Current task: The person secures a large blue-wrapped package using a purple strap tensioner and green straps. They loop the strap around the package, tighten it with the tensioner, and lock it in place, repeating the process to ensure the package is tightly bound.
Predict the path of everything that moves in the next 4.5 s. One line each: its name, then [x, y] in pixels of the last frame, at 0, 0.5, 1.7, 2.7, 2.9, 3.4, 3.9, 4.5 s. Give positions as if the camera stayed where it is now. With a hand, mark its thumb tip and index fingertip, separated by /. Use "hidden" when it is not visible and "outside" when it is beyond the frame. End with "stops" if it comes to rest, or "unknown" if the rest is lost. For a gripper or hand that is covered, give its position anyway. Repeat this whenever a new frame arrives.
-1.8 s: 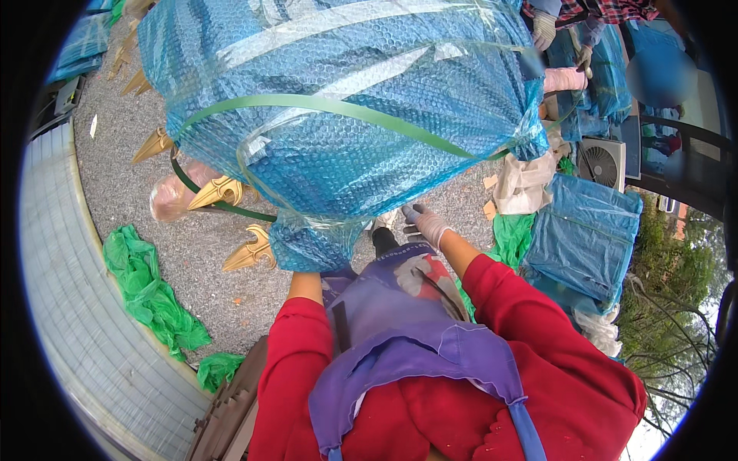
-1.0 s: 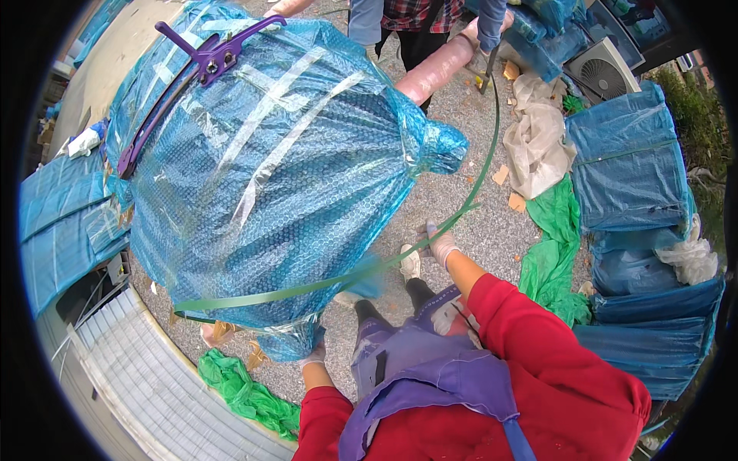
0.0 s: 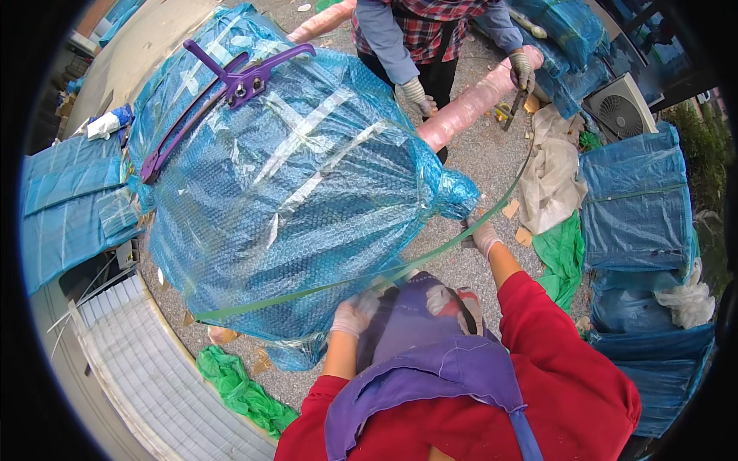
sawhorse with pink padded beam: [221, 334] [221, 334] [215, 336] [212, 325] [192, 308] [148, 283] [154, 324] [154, 324]
left hand: [354, 295]/[363, 292] [357, 301]/[363, 295] [228, 342]/[234, 346] [227, 324]/[234, 322] [212, 298]/[215, 293] [183, 265]/[189, 260] [253, 328]/[258, 330] [269, 366]/[283, 359]
right hand: [467, 216]/[464, 223] [474, 185]/[469, 188] [357, 292]/[350, 296] [373, 333]/[370, 333] [375, 333]/[371, 333] [375, 340]/[369, 339] [363, 334]/[355, 332] [325, 332]/[318, 332]

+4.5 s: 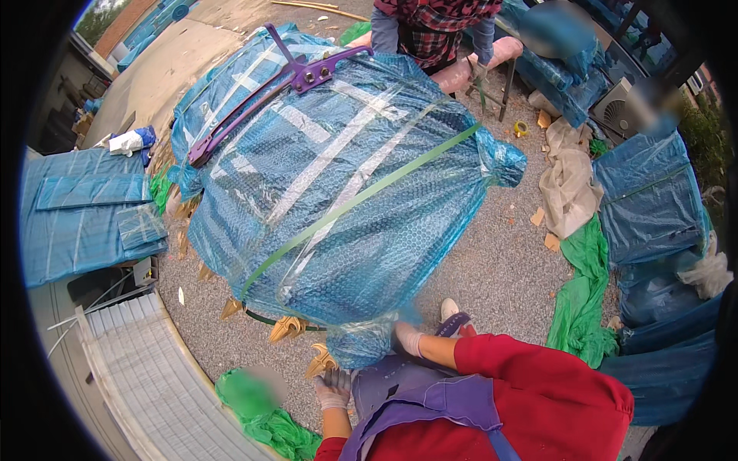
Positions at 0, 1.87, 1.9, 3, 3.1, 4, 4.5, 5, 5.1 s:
green plastic strap: [346, 206] [323, 267] [329, 274] [367, 238] [370, 237] [382, 225] [374, 247] [348, 248] [346, 250]
left hand: [315, 374]/[330, 367] [261, 340]/[254, 330] [265, 344]/[258, 334] [323, 305]/[322, 299] [325, 299]/[325, 294] [347, 295]/[348, 290] [337, 298]/[339, 293] [341, 281]/[344, 276] [341, 281]/[344, 276]
right hand: [384, 328]/[375, 330] [249, 330]/[233, 309] [251, 333]/[236, 311] [272, 290]/[270, 276] [274, 286]/[270, 273] [300, 246]/[302, 238] [304, 257]/[321, 243] [298, 261]/[310, 242] [300, 262]/[308, 242]

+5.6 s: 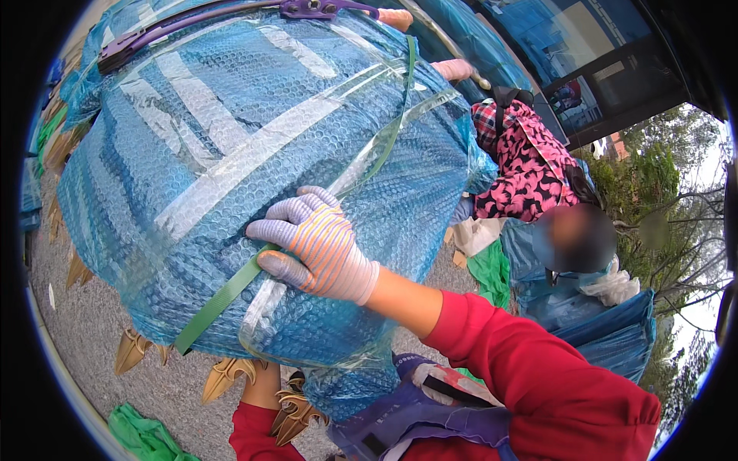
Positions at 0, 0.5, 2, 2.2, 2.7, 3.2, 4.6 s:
green plastic strap: [239, 282] [242, 282] [273, 274] [263, 271] [254, 263] [224, 268] [292, 119]
left hand: [255, 316]/[259, 309] [258, 308]/[262, 301] [266, 306]/[269, 298] [259, 305]/[261, 296] [210, 389]/[207, 376] [173, 381]/[167, 364] [240, 225]/[218, 237]
right hand: [263, 267]/[258, 231] [262, 260]/[259, 229] [270, 262]/[265, 233] [276, 261]/[282, 234] [277, 229]/[300, 215] [222, 216]/[249, 173] [450, 259]/[445, 255]

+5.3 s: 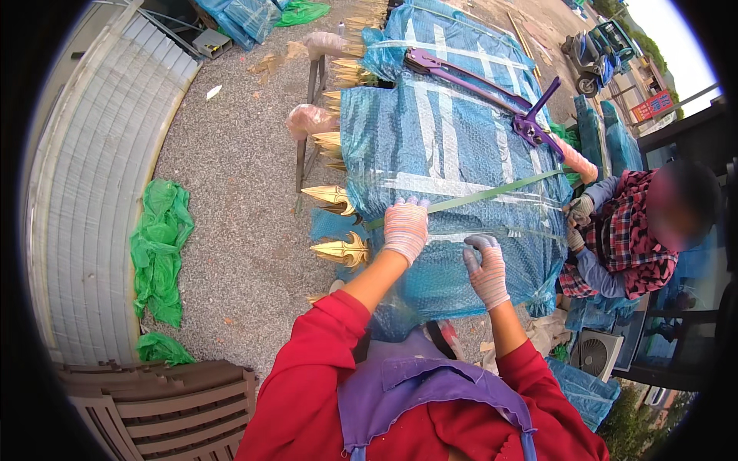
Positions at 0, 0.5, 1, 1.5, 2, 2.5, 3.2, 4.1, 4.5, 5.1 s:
green plastic strap: [473, 198] [403, 227] [350, 226] [341, 214] [369, 133] [411, 141] [461, 181] [464, 165] [486, 161] [522, 169]
left hand: [420, 218]/[422, 207] [357, 242]/[358, 230] [330, 232]/[338, 221] [321, 204]/[325, 201] [335, 167]/[337, 165] [356, 160]/[360, 155] [338, 196]/[340, 198] [401, 174]/[404, 160] [387, 169]/[380, 162] [488, 173]/[479, 167]
right hand: [466, 253]/[468, 242] [424, 235]/[430, 222] [336, 223]/[347, 212] [321, 204]/[328, 191] [413, 113]/[427, 99] [516, 124]/[527, 115] [543, 181]/[550, 185] [521, 172]/[531, 169] [522, 213]/[530, 198] [526, 230]/[532, 216]

